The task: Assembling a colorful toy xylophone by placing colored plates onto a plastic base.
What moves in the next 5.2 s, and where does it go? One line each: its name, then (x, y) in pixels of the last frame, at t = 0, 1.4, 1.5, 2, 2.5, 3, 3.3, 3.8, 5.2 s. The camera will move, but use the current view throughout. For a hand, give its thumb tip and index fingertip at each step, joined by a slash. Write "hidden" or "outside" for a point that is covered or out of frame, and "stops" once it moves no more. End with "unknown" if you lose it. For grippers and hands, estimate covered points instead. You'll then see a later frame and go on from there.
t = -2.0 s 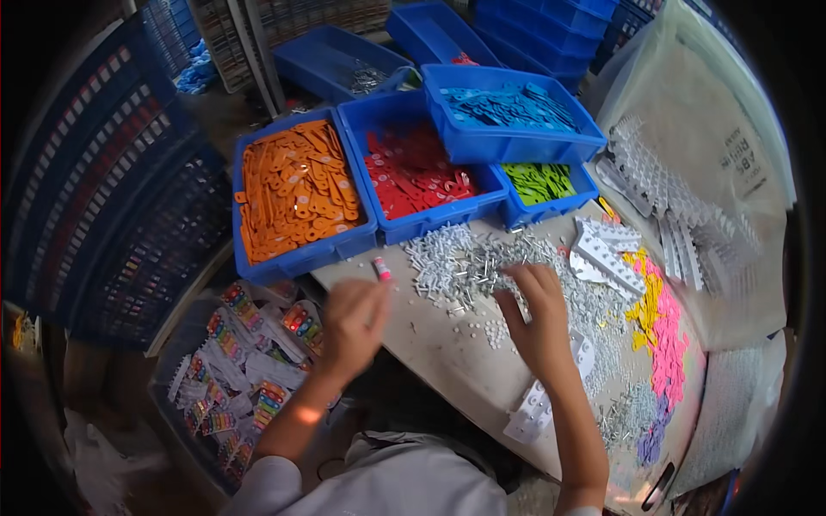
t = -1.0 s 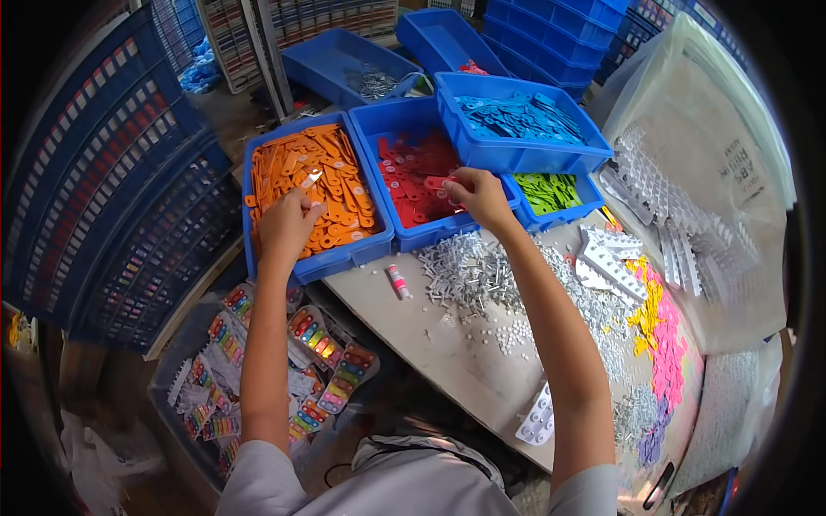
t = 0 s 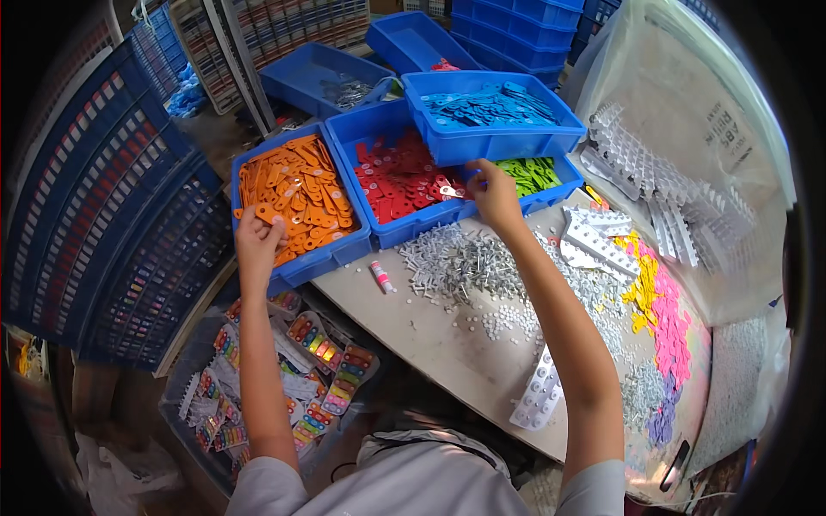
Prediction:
white plastic xylophone base: (542, 387) (554, 370) stops
orange xylophone plate: (267, 214) (446, 309) (455, 320) (445, 333) (498, 313) (568, 322) stops
red xylophone plate: (453, 192) (573, 396) (580, 387) (581, 348) (552, 332) (554, 334) stops
left hand: (281, 216)/(279, 211) (433, 308)/(434, 297) (446, 320)/(445, 313) (440, 329)/(444, 324) (493, 313)/(491, 310) (558, 320)/(556, 312) (562, 321)/(562, 311) (518, 129)/(515, 105) (471, 108)/(470, 103)
right hand: (471, 186)/(467, 166) (589, 368)/(578, 364) (591, 365)/(583, 362) (595, 346)/(588, 347) (560, 332)/(567, 332) (556, 333)/(590, 312) (556, 333)/(591, 312) (563, 334)/(583, 318) (498, 182)/(495, 172)

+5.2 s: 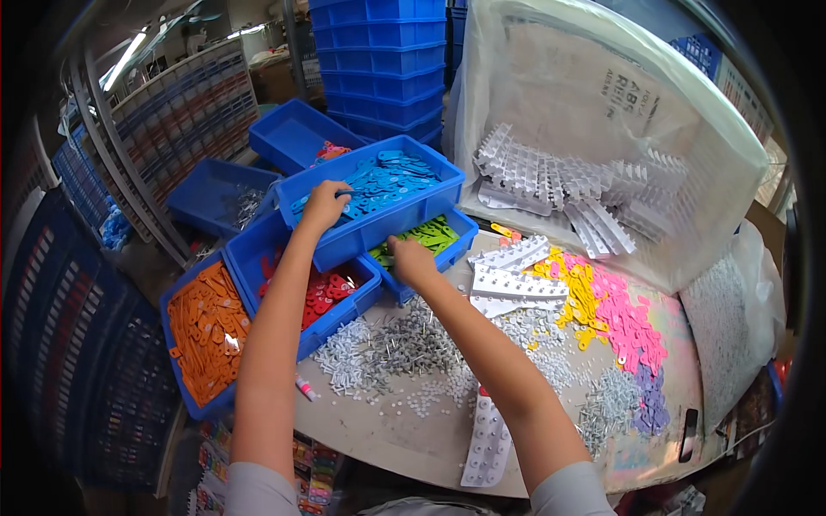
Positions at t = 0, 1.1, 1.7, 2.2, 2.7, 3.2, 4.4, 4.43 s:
blue xylophone plate: hidden (417, 270) (450, 431) (444, 420) (473, 409) (501, 404) stops
green xylophone plate: hidden (531, 392) (536, 412) (499, 415) stops
left hand: (350, 193)/(349, 186) (412, 275)/(416, 249) (443, 431)/(442, 427) (438, 425)/(445, 415) (456, 407)/(452, 404) (486, 400)/(484, 395) (450, 297)/(442, 293) (448, 297)/(441, 293)
right hand: (399, 256)/(394, 246) (520, 403)/(533, 405) (526, 426)/(539, 402) (500, 421)/(506, 415) (495, 420)/(508, 409) (493, 420)/(521, 395) (577, 346)/(586, 342) (576, 345)/(586, 341)

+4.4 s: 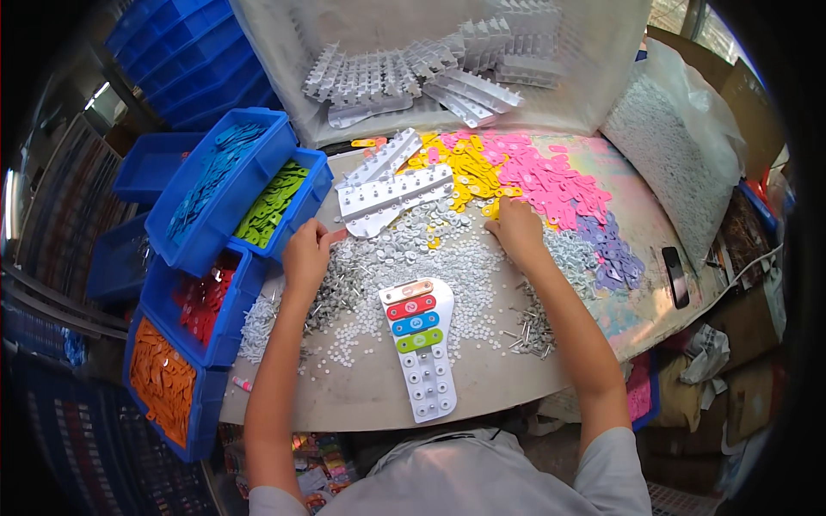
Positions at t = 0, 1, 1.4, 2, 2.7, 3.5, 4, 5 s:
salmon xylophone plate: (337, 236) (385, 365) (396, 365) (427, 354) (420, 353) stops
yellow xylophone plate: (493, 208) (452, 353) (424, 378) (429, 373) stops
left hand: (331, 235)/(323, 235) (381, 376)/(378, 370) (377, 367)/(379, 359) (418, 356)/(411, 353) (421, 394)/(392, 369) (432, 416)/(390, 368) (417, 391)/(393, 359) (417, 390)/(402, 388)
right hand: (496, 222)/(505, 214) (472, 354)/(467, 347) (440, 375)/(443, 368) (443, 369)/(459, 359) (488, 338)/(493, 334) (616, 248)/(619, 247) (440, 390)/(444, 380) (442, 387)/(453, 384)

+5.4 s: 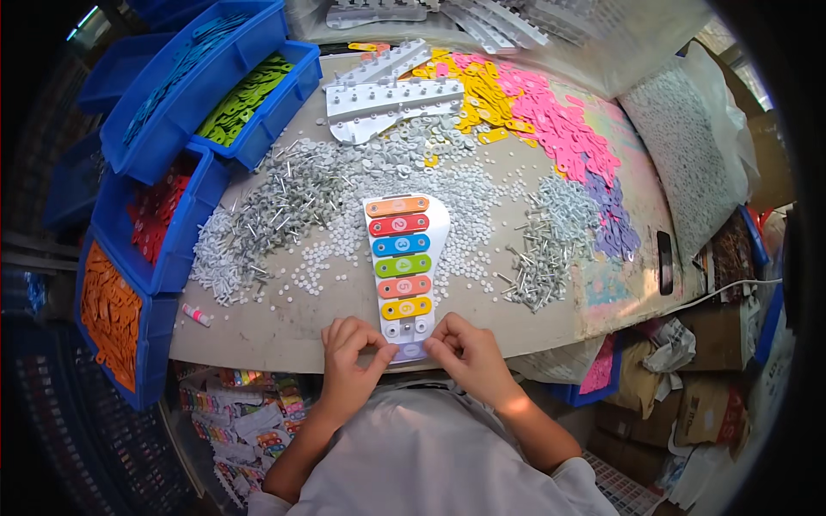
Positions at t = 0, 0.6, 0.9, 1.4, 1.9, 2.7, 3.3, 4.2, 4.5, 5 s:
pink xylophone plate: hidden hidden hidden (554, 188) (398, 331) (406, 330) stops
left hand: (392, 351)/(379, 351) (336, 320)/(333, 313) (342, 316)/(340, 313) (345, 316)/(340, 308) (392, 323)/(370, 293) (356, 315)/(341, 295) (202, 291)/(202, 294) (330, 300)/(325, 299) (340, 298)/(335, 297) (365, 201)/(371, 204)
right hand: (428, 345)/(438, 346) (531, 220)/(538, 219) (574, 172)/(582, 172) (567, 196)/(561, 193) (416, 322)/(418, 315) (479, 295)/(489, 302) (571, 259)/(575, 244) (588, 244)/(591, 247) (591, 240)/(593, 245) (433, 194)/(438, 190)

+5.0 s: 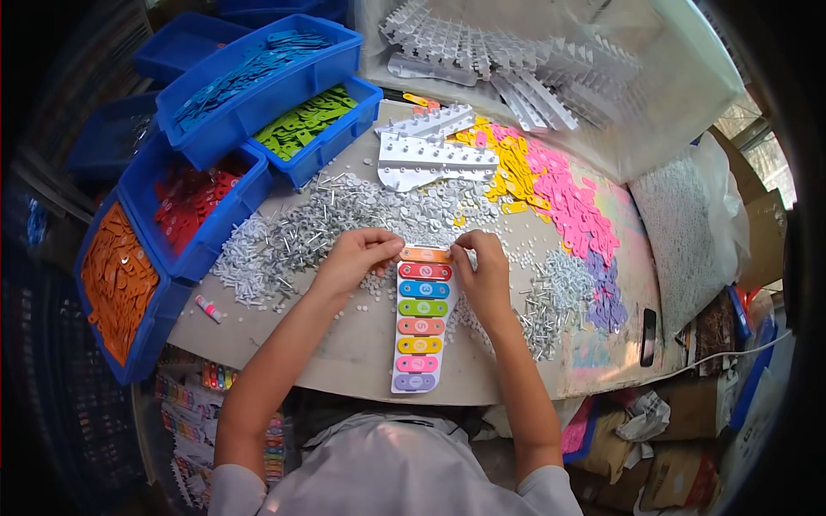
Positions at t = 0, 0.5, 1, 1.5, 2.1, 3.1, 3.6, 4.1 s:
left hand: (399, 243)/(402, 247) (409, 246)/(402, 246) (426, 246)/(410, 258) (360, 263)/(352, 259) (249, 264)/(247, 260) (310, 257)/(315, 255) (399, 264)/(402, 266) (415, 265)/(399, 256)
right hand: (457, 250)/(463, 247) (450, 253)/(457, 250) (453, 253)/(465, 264) (546, 270)/(550, 267) (587, 318)/(589, 313) (465, 279)/(473, 274) (450, 275)/(457, 272) (440, 271)/(461, 263)

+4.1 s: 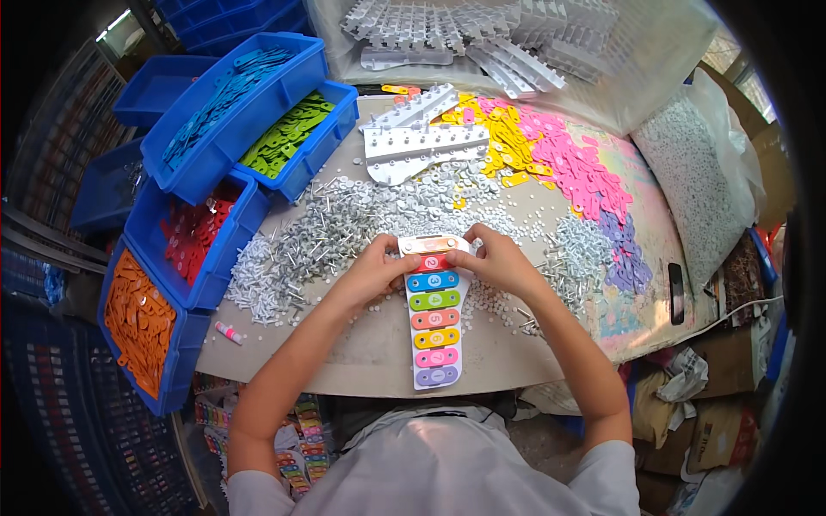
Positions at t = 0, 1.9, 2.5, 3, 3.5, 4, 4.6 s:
left hand: (421, 257)/(405, 250) (386, 308)/(392, 305) (412, 276)/(414, 277) (416, 275)/(398, 256) (419, 277)/(411, 256) (301, 290)/(301, 286) (278, 309)/(274, 304)
right hand: (448, 258)/(469, 247) (612, 283)/(613, 281) (459, 276)/(463, 261) (454, 269)/(471, 250) (445, 273)/(464, 246) (532, 259)/(532, 252) (607, 293)/(609, 290)

